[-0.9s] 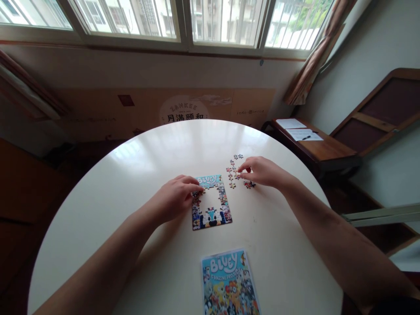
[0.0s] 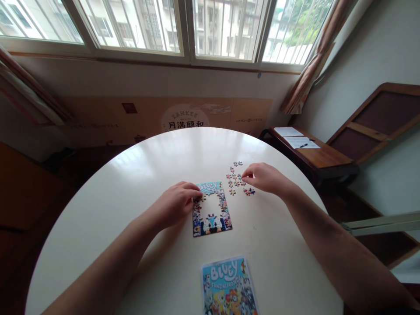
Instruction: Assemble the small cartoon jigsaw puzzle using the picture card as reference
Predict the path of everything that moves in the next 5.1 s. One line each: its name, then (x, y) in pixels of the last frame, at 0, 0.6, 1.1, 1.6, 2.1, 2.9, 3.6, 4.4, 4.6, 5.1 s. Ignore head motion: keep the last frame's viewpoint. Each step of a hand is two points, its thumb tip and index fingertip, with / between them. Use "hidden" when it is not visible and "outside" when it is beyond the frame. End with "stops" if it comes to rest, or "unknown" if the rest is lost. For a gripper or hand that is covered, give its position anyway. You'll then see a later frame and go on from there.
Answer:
red-orange jigsaw piece: (247, 192) (246, 194) (237, 195) (208, 197) stops
right hand: (245, 180)/(243, 183) (249, 195)/(247, 194) (237, 197)/(238, 197) (212, 197)/(206, 200) (215, 194)/(212, 195) (213, 198)/(210, 201) (243, 169)/(234, 170) (245, 169)/(237, 171) (241, 181)/(234, 185) (240, 195)/(233, 196)

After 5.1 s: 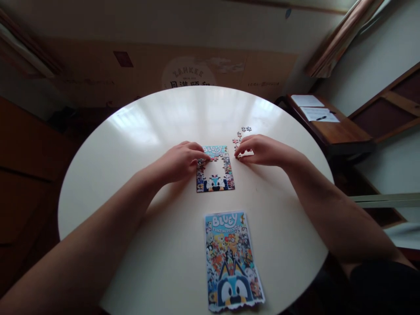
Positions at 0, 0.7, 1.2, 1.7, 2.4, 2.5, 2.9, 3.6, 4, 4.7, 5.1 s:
yellow multicolored jigsaw piece: (238, 157) (238, 160) (237, 162) (237, 161) (220, 155) (218, 157) stops
right hand: (242, 158)/(235, 159) (243, 162)/(238, 167) (242, 163)/(239, 168) (244, 165)/(235, 165) (224, 156)/(220, 156) (221, 156)/(216, 157) (216, 157)/(215, 159) (230, 147)/(222, 147) (228, 159)/(215, 160) (226, 164)/(213, 165) (233, 148)/(220, 149)

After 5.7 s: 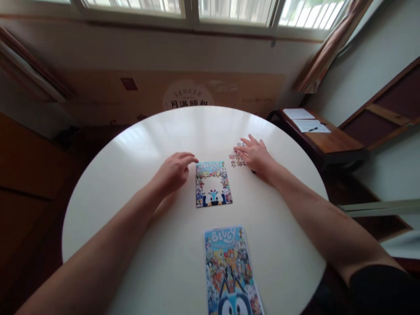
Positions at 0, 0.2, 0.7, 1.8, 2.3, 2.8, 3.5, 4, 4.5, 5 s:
dark blue jigsaw piece: (253, 171) (253, 171) (253, 171) (253, 171) (253, 171) (253, 171) (252, 173) (253, 175) (252, 180) (253, 182)
left hand: (185, 168)/(198, 166) (185, 166)/(198, 163) (186, 165)/(197, 163) (171, 158)/(182, 154) unknown
right hand: (239, 154)/(234, 152) (238, 153)/(235, 152) (234, 153)/(231, 150) (247, 141)/(246, 126) (267, 131)/(264, 122) (253, 150)/(251, 152) (259, 176)/(252, 173) (258, 180)/(252, 178) (258, 184)/(249, 180) (258, 186)/(253, 182)

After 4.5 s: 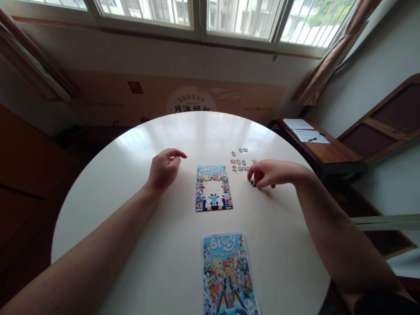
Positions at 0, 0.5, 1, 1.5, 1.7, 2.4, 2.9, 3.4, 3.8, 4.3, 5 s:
dark blue jigsaw piece: (253, 184) (254, 186) (241, 191) (208, 195) (207, 196) (205, 198) (204, 200) (206, 200) (207, 199) hidden hidden
left hand: (177, 159)/(186, 158) (178, 160)/(186, 159) (183, 163)/(192, 164) (198, 183)/(198, 185) (199, 185)/(198, 187) (199, 191)/(196, 192) (199, 192)/(196, 192) (202, 191)/(197, 192) (204, 199)/(208, 198) (204, 197)/(209, 200) (204, 193)/(208, 193)
right hand: (260, 188)/(250, 184) (260, 190)/(255, 186) (244, 189)/(241, 190) (213, 194)/(206, 195) (211, 194)/(204, 196) (211, 199)/(207, 201) (210, 201)/(206, 206) (217, 189)/(214, 192) (225, 198)/(219, 200) (224, 204)/(218, 208) (224, 202)/(219, 206)

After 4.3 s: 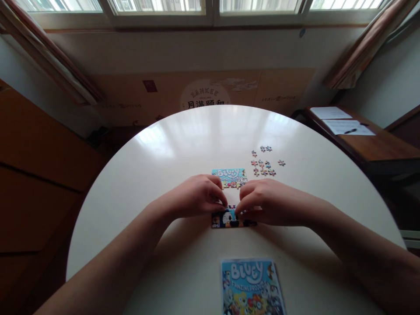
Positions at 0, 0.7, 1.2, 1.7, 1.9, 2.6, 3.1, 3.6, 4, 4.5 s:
blue patterned jigsaw piece: (268, 149) (268, 149) (268, 149) (268, 149) (268, 146) (299, 156) (300, 161) (295, 179) (250, 199) (240, 205)
left hand: (221, 207)/(228, 210) (222, 201)/(226, 201) (221, 198)/(223, 198) (225, 204)/(223, 199) (225, 200)/(224, 198) (217, 177)/(220, 177) (216, 177)/(218, 179) (217, 182)/(221, 184) (220, 190)/(223, 192) (221, 200)/(220, 202)
right hand: (246, 216)/(239, 221) (247, 214)/(239, 219) (274, 149)/(266, 149) (275, 145)/(270, 137) (273, 145)/(265, 144) (299, 154)/(300, 157) (305, 166)/(298, 161) (300, 184)/(300, 180) (251, 201)/(250, 200) (243, 204)/(240, 204)

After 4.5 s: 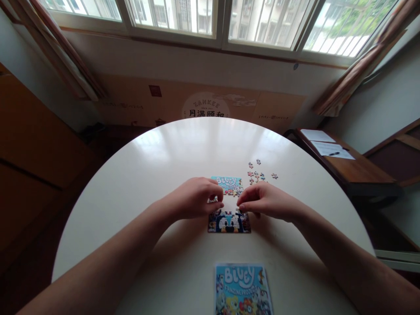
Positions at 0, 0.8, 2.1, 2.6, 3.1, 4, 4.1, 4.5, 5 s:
left hand: (219, 205)/(218, 208) (220, 214)/(211, 211) (225, 210)/(230, 179) (222, 211)/(227, 180) (219, 186)/(224, 168) (215, 179)/(221, 174) stops
right hand: (239, 211)/(237, 211) (241, 211)/(237, 211) (241, 211)/(254, 214) (235, 214)/(249, 218) (265, 168)/(262, 170) (262, 172)/(258, 172) (263, 170)/(258, 170) (260, 173)/(261, 175) (265, 174)/(261, 173)

